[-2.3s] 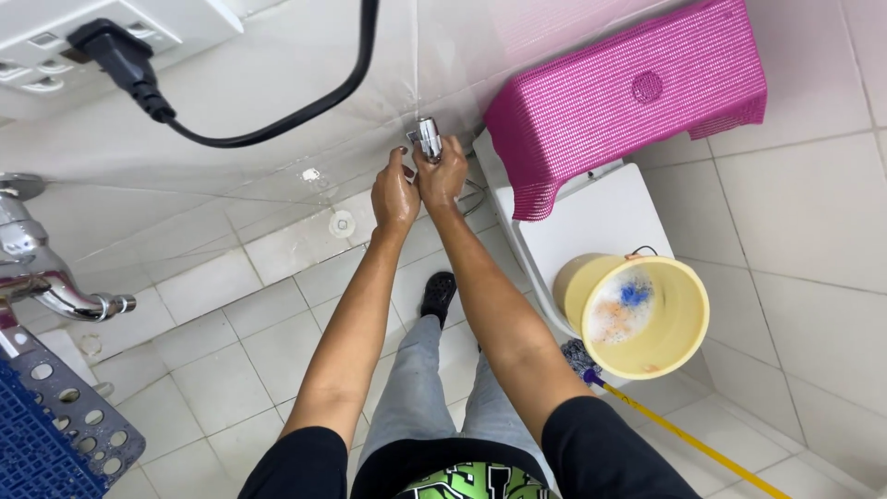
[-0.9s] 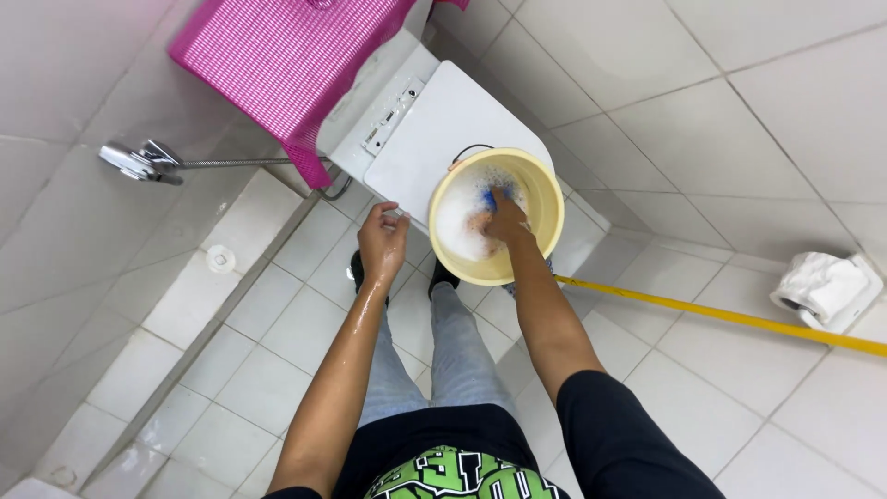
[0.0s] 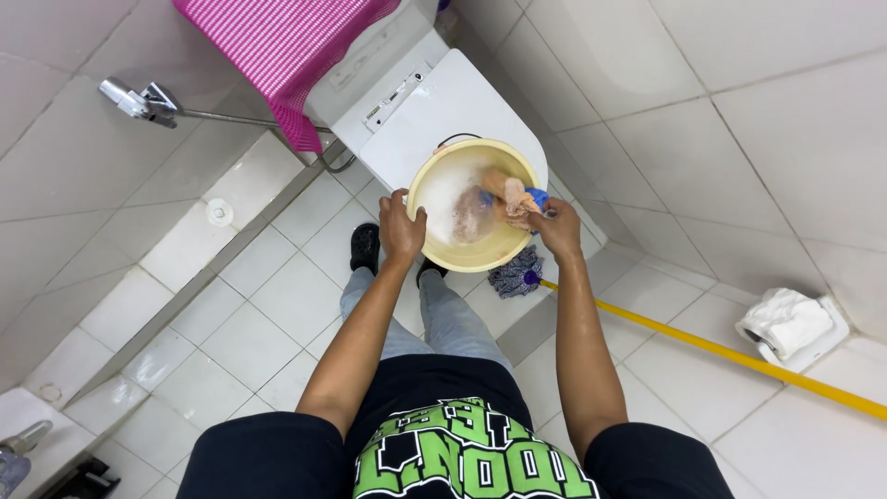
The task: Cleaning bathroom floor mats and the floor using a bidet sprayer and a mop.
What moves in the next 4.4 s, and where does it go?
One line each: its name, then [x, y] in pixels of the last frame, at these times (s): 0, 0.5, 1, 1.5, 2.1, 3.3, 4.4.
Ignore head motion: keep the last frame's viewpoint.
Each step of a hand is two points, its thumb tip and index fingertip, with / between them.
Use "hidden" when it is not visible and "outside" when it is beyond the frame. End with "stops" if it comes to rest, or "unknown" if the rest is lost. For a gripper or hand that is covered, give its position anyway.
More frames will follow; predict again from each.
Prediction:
yellow plastic bucket: [474, 205] [466, 197] [380, 249] [245, 396] outside outside outside
blue and orange cleaning cloths: [518, 198] [506, 207] [411, 249] [123, 481] stops
left hand: [423, 210]/[404, 191] [408, 213]/[403, 218] [340, 275]/[336, 285] [251, 424]/[256, 436] outside outside outside
right hand: [530, 216]/[539, 213] [514, 212]/[523, 213] [423, 246]/[432, 241] [257, 384]/[268, 370] outside outside [137, 478]/[138, 474]

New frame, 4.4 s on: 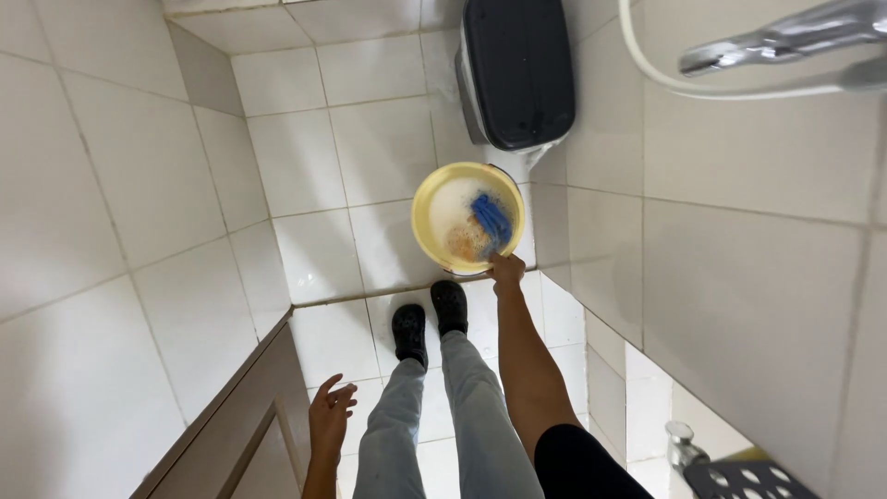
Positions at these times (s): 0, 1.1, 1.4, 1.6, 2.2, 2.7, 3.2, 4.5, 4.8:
yellow plastic bucket: [467, 218] [489, 225] [489, 225] [489, 225] [489, 225] hidden hidden hidden hidden
left hand: [352, 384]/[343, 374] [404, 356]/[413, 341] [464, 367]/[467, 352] [550, 451]/[547, 437] outside outside outside outside outside
right hand: [490, 254]/[492, 254] [540, 419]/[537, 423] outside outside outside outside outside outside outside

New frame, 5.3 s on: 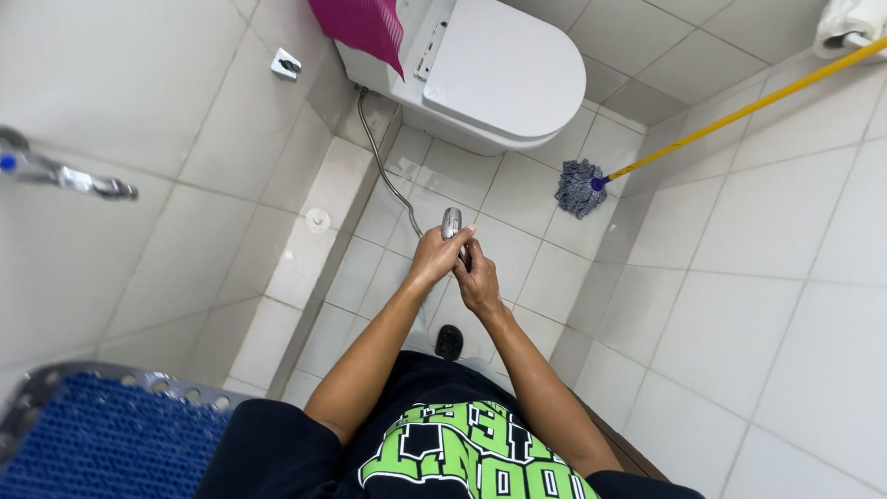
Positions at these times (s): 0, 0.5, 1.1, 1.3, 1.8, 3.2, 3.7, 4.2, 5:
chrome bidet sprayer: [452, 229] [462, 303] [405, 318] [387, 330] [353, 334] [400, 336] [394, 339] [433, 347] [509, 347]
left hand: [472, 228]/[461, 249] [483, 283]/[467, 292] [442, 295]/[429, 299] [430, 304]/[417, 308] [401, 308]/[392, 312] [433, 315]/[425, 318] [428, 314]/[420, 321] [458, 325]/[446, 330] [519, 327]/[500, 331]
right hand: [451, 258]/[458, 240] [468, 300]/[467, 287] [426, 301]/[427, 289] [414, 310]/[416, 294] [388, 318]/[393, 306] [425, 320]/[430, 316] [420, 318]/[423, 315] [447, 327]/[447, 327] [504, 330]/[497, 329]

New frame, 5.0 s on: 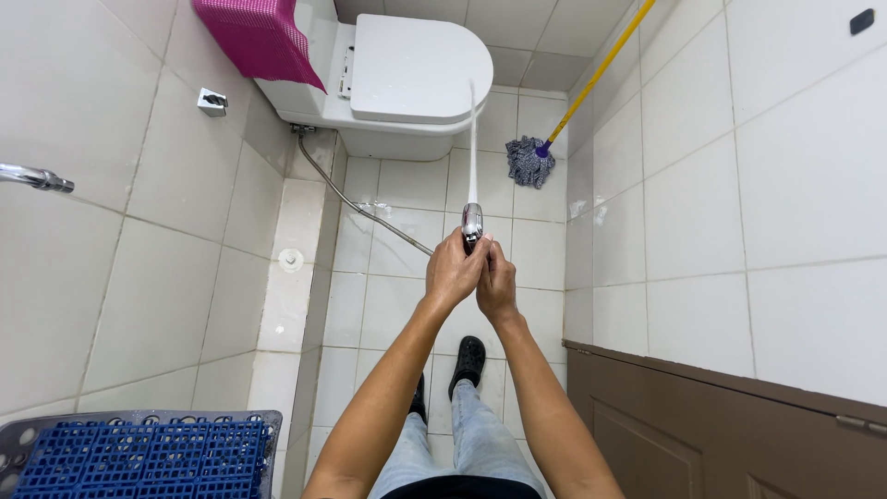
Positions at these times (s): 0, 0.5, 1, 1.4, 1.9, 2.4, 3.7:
chrome bidet sprayer: [471, 226] [429, 245] [432, 256] [436, 246] [464, 246] [473, 228] [464, 145]
left hand: [489, 237]/[476, 254] [446, 253]/[436, 268] [449, 267]/[437, 280] [447, 271]/[455, 260] [468, 271]/[478, 273] [471, 248]/[480, 254] [447, 149]/[470, 170]
right hand: [477, 249]/[474, 256] [438, 263]/[439, 272] [439, 277]/[437, 284] [438, 275]/[435, 273] [460, 278]/[459, 258] [491, 355]/[504, 332] [546, 415]/[572, 398]

